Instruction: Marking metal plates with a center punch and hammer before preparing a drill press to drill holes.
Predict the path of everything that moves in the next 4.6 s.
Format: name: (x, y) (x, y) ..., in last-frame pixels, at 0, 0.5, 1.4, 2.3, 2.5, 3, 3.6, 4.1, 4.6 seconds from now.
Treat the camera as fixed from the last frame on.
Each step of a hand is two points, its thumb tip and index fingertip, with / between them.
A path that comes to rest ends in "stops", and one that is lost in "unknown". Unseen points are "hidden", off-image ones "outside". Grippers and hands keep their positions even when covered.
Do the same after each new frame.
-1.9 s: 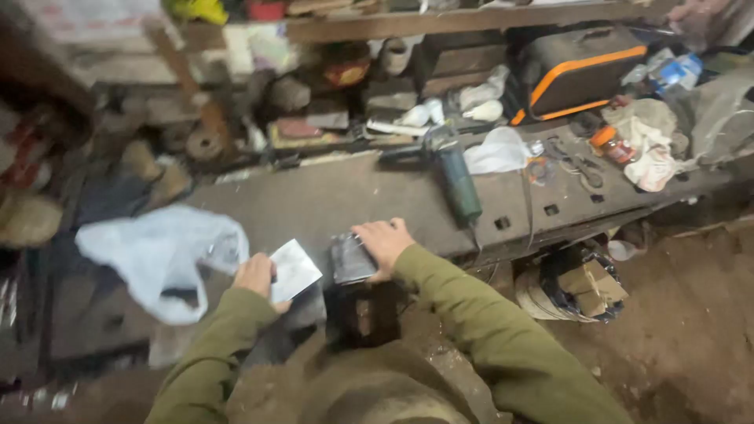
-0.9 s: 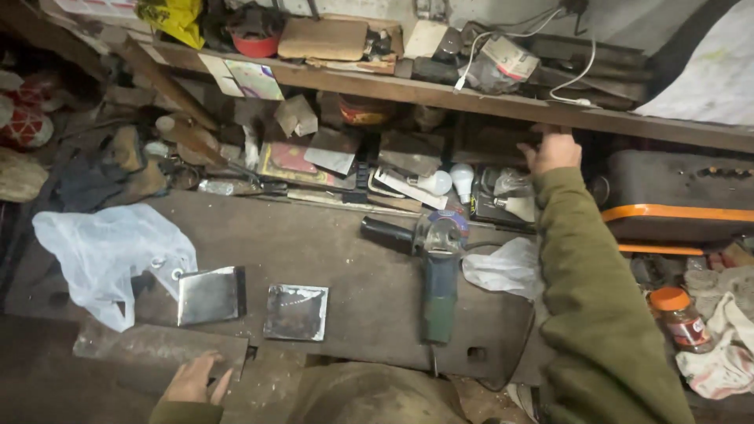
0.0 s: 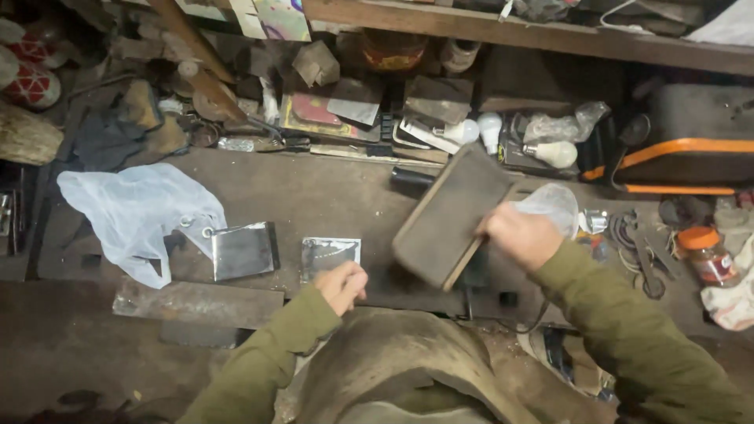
wooden box with sliding lid: (454, 218) (397, 274) (407, 273) (419, 276) (422, 272) (430, 257) (441, 264) (429, 268) (397, 253)
steel center punch: hidden hidden hidden hidden (422, 236) (385, 270) hidden hidden (369, 225)
left hand: (364, 277)/(363, 283) (377, 317)/(365, 332) (393, 304)/(381, 324) (413, 230)/(412, 226) (404, 218)/(403, 215) (361, 254)/(369, 249) (403, 205)/(410, 193) (386, 198)/(393, 194) (354, 199)/(351, 206)
right hand: (495, 235)/(485, 231) (431, 283)/(430, 278) (428, 360)/(422, 376) (427, 385)/(420, 394) (428, 376)/(422, 386) (433, 352)/(426, 361) (472, 352)/(464, 368) (449, 354)/(442, 373) (420, 293)/(414, 311)

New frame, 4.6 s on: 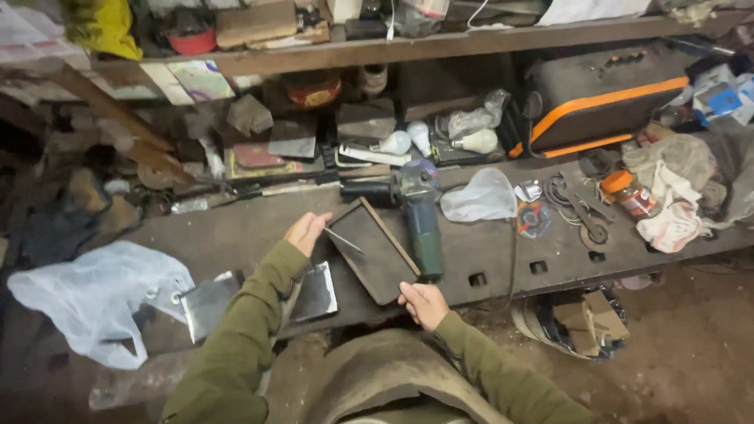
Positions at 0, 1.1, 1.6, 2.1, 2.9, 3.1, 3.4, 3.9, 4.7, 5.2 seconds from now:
square metal plate with smooth dark face: (211, 304) (211, 304) (211, 304) (211, 304) (211, 304) (211, 304) (211, 304) (246, 217) (248, 240) (248, 240)
wooden box with sliding lid: (371, 250) hidden hidden (369, 166) stops
steel center punch: (342, 239) hidden hidden (396, 196) hidden hidden hidden hidden (190, 244) (233, 243)
wooden-handled hammer: hidden hidden hidden hidden (404, 272) (395, 291) (424, 322) (372, 351) (363, 354) (360, 343)
right hand: (404, 285)/(403, 304) outside outside (510, 110)/(537, 74) (401, 272)/(396, 250) (410, 306)/(408, 297) (417, 333)/(422, 325) (359, 360)/(372, 357) (351, 361)/(364, 357) (350, 351)/(363, 344)

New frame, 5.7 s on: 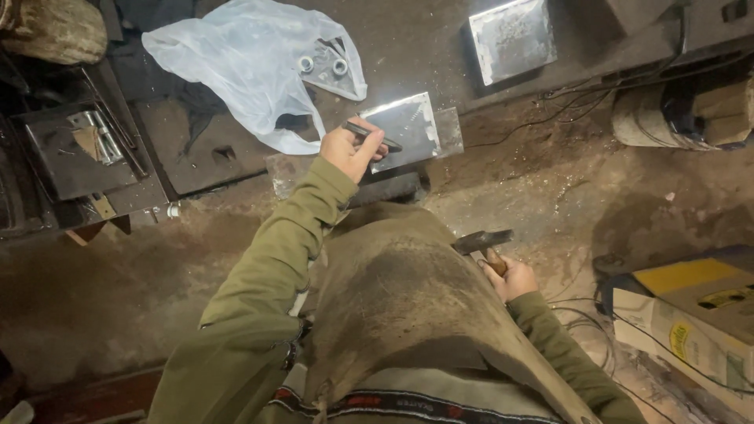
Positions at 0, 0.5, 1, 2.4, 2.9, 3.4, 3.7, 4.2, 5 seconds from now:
steel center punch: (372, 135) (379, 137) (381, 138) (377, 138) (379, 139) (376, 135) (378, 135) (383, 137) (399, 142)
wooden-handled hammer: (492, 256) (490, 257) (491, 257) (490, 259) (491, 259) (489, 252) (490, 253) (490, 254) (505, 237)
left hand: (379, 134)/(379, 136) (386, 137)/(385, 139) (387, 139)/(387, 140) (384, 137)/(383, 138) (385, 138)/(384, 140) (382, 135)/(382, 136) (385, 134)/(384, 136) (392, 137)/(389, 137) (413, 143)/(403, 139)
right hand: (482, 265)/(492, 260) (480, 265)/(492, 262) (481, 265)/(492, 263) (481, 268)/(489, 261) (480, 268)/(491, 264) (481, 262)/(491, 257) (481, 262)/(491, 258) (480, 263)/(492, 260) (490, 249)/(500, 252)

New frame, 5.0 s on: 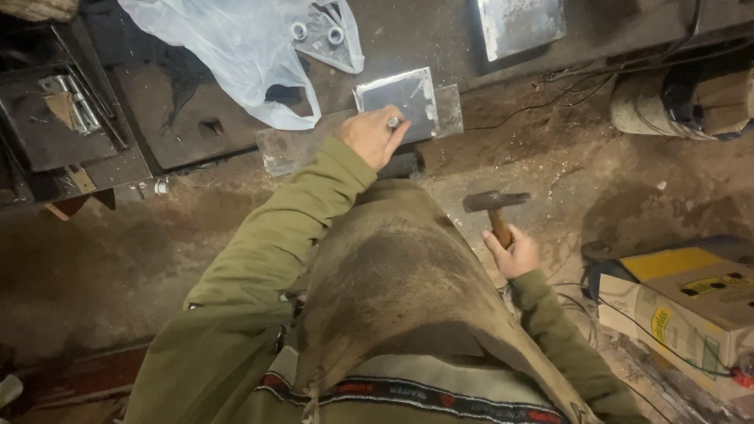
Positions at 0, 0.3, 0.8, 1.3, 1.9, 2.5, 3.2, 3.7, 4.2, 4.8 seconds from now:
square metal plate with smooth dark face: (398, 104) (398, 104) (398, 104) (398, 104) (390, 122) outside outside stops
square metal plate with bright ground edges and a scratch: (521, 21) (521, 21) (521, 21) (521, 21) (521, 21) (521, 21) (429, 99) (416, 89) stops
steel center punch: (394, 122) (403, 124) (403, 129) (403, 131) (360, 105) (374, 88) (392, 68) (360, 113) (390, 105) (389, 103)
wooden-handled hammer: (498, 221) (510, 204) (455, 150) (524, 94) (506, 216) (514, 247) (509, 231) (499, 216) stops
left hand: (408, 124)/(397, 120) (410, 127)/(397, 126) (406, 135)/(399, 128) (401, 134)/(395, 129) (391, 170)/(370, 115) (453, 61)/outside (407, 139)/(405, 85) (382, 118)/(381, 115) (400, 104)/(402, 105) (400, 104)/(403, 104)
right hand: (484, 234)/(493, 237) (501, 222)/(502, 218) (472, 191)/(473, 137) (507, 158)/(518, 103) (502, 232)/(509, 222) (503, 262)/(509, 258) (500, 247)/(504, 242) (495, 233)/(502, 230) stops

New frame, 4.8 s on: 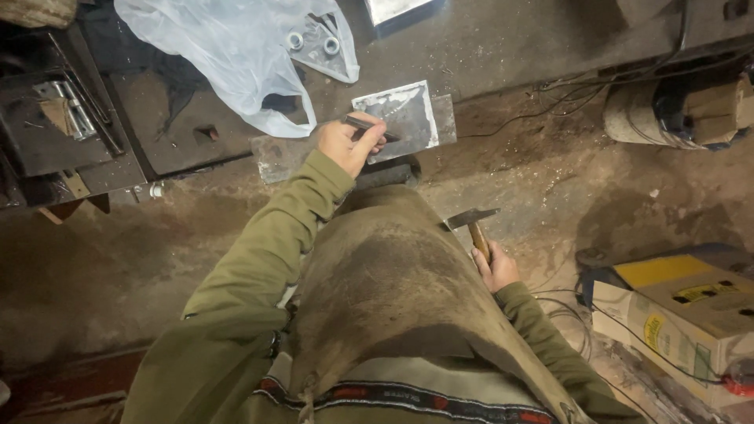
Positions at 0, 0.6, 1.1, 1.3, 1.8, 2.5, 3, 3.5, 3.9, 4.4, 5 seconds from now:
steel center punch: (369, 127) (377, 131) (403, 139) (401, 139) (370, 166) (328, 201) (325, 184) hidden hidden hidden hidden
wooden-handled hammer: (477, 236) (483, 233) (507, 192) (445, 164) (433, 161) (487, 164) outside (425, 37) stops
left hand: (379, 128)/(382, 128) (395, 133)/(392, 128) (405, 144)/(398, 138) (401, 146)/(396, 138) (403, 151)/(398, 145) (335, 204)/(325, 209) (334, 191)/(326, 198) (409, 210)/(409, 192) (338, 251)/(328, 241) (309, 263)/(298, 238) (313, 264)/(305, 233)
right hand: (475, 251)/(482, 243) (477, 252)/(484, 246) (501, 229)/(520, 186) (472, 216)/(471, 164) (486, 210)/(469, 166) (493, 190)/(507, 159) (484, 101)/(505, 62) (448, 161)/(441, 159) (429, 111)/(451, 67) (372, 197)/(381, 157) (409, 255)/(429, 250)

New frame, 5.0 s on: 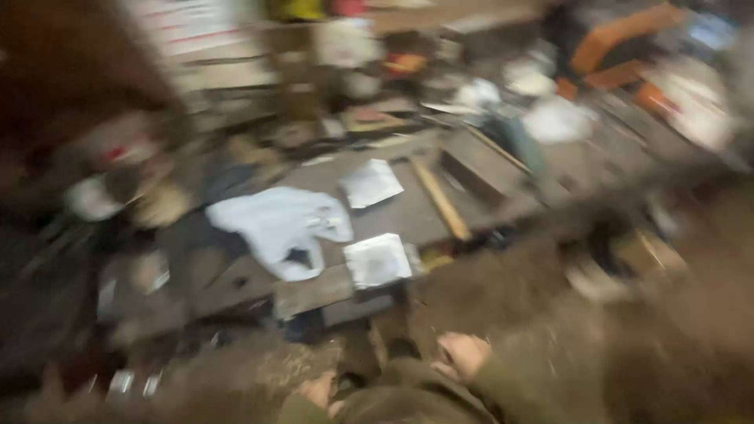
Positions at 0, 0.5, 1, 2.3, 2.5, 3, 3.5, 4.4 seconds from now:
long dark flat bar: hidden hidden hidden (329, 399) (287, 282) (9, 91) hidden hidden
left hand: (340, 402)/(331, 371) outside/(310, 415) outside outside outside outside outside outside
right hand: (434, 368)/(450, 360) (365, 343)/(358, 332) (113, 306)/(115, 293) outside/(315, 412) (267, 361)/(292, 346) (29, 115)/(33, 79) outside outside

